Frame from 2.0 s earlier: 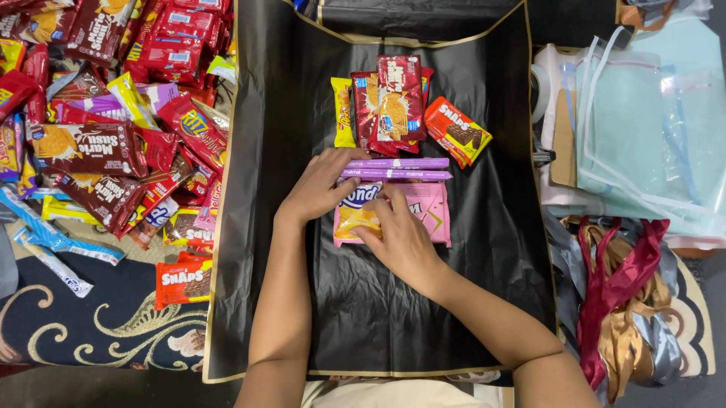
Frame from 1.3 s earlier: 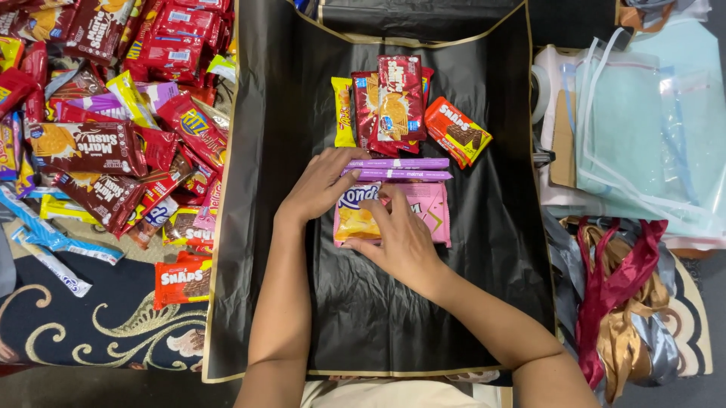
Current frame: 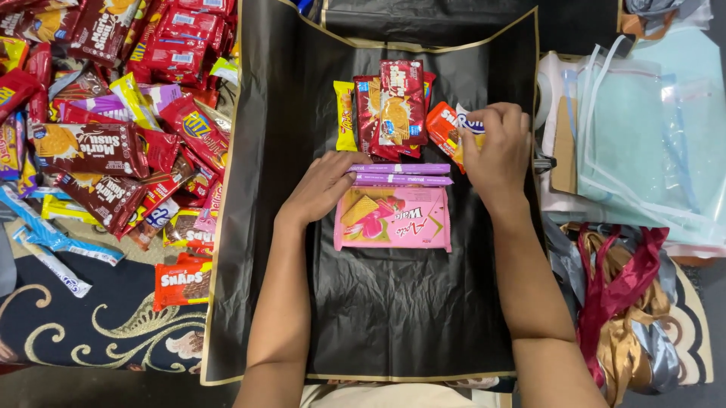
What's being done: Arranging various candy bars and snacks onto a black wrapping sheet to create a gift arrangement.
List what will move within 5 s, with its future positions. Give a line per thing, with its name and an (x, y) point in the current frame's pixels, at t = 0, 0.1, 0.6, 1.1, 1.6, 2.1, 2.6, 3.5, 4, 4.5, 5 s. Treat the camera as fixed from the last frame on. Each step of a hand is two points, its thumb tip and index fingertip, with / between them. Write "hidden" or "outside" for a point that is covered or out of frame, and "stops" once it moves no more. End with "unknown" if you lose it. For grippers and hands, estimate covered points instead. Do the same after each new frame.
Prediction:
maroon Marie Susu biscuit packet: (402, 103) (402, 103) (403, 99) (362, 106) stops
red Ritz chocolate packet: (428, 92) (428, 92) (428, 92) (428, 92) (408, 105) (405, 90) (388, 205) stops
right hand: (462, 133)/(473, 121) (437, 131)/(448, 116) (390, 133)/(418, 107) (373, 120)/(386, 105) (392, 130)/(414, 105) (417, 141)/(426, 109) (431, 223)/(423, 219) (422, 212)/(421, 207) (422, 211)/(423, 213) (402, 216)/(400, 212) (412, 170)/(410, 165)

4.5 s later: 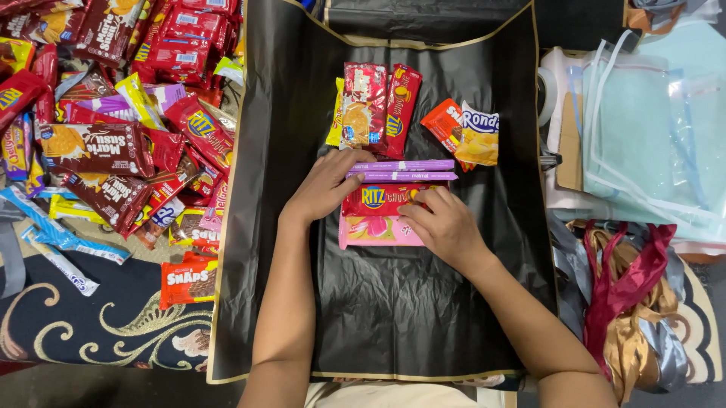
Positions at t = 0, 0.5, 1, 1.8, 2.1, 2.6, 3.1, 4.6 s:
red Ritz chocolate packet: (399, 111) (399, 111) (397, 111) (401, 202) stops
left hand: (365, 175)/(376, 161) (365, 176)/(376, 162) (364, 177)/(375, 162) (347, 156)/(377, 161) (366, 171)/(376, 166) (360, 164)/(377, 163) (357, 162)/(377, 162) (373, 180)/(378, 162)
right hand: (407, 215)/(405, 211) (417, 169)/(415, 164) (391, 127)/(406, 105) (427, 196)/(424, 183) (409, 200)/(411, 192) (388, 217)/(391, 190) (412, 211)/(419, 195) (394, 229)/(390, 215)

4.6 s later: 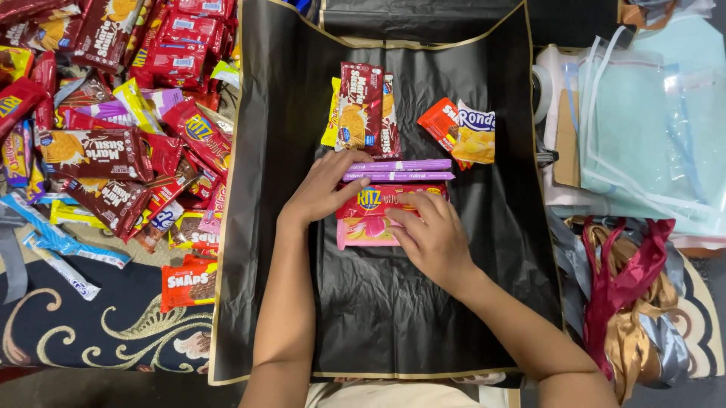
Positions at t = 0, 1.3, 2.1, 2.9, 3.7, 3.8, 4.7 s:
left hand: (369, 180)/(374, 162) (356, 165)/(375, 161) (372, 197)/(371, 163) stops
right hand: (391, 229)/(386, 214) (393, 216)/(389, 200) (397, 252)/(404, 225) (382, 252)/(385, 225) (379, 254)/(374, 229) (389, 246)/(386, 232) (464, 169)/(499, 146)

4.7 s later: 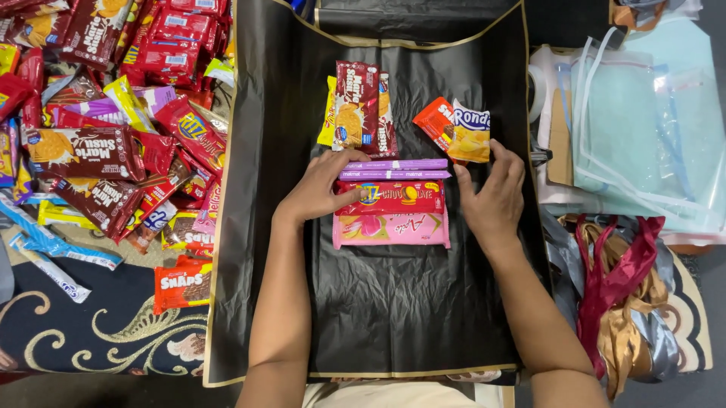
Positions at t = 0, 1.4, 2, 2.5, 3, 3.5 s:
white and yellow Ronde snack packet: (471, 133) (473, 129) (403, 179) (436, 144) (466, 134) (466, 134)
right hand: (460, 165)/(496, 143) (465, 149)/(488, 126) (412, 202)/(415, 170) (433, 176)/(441, 147) (417, 166)/(423, 144) (392, 187)/(399, 159)

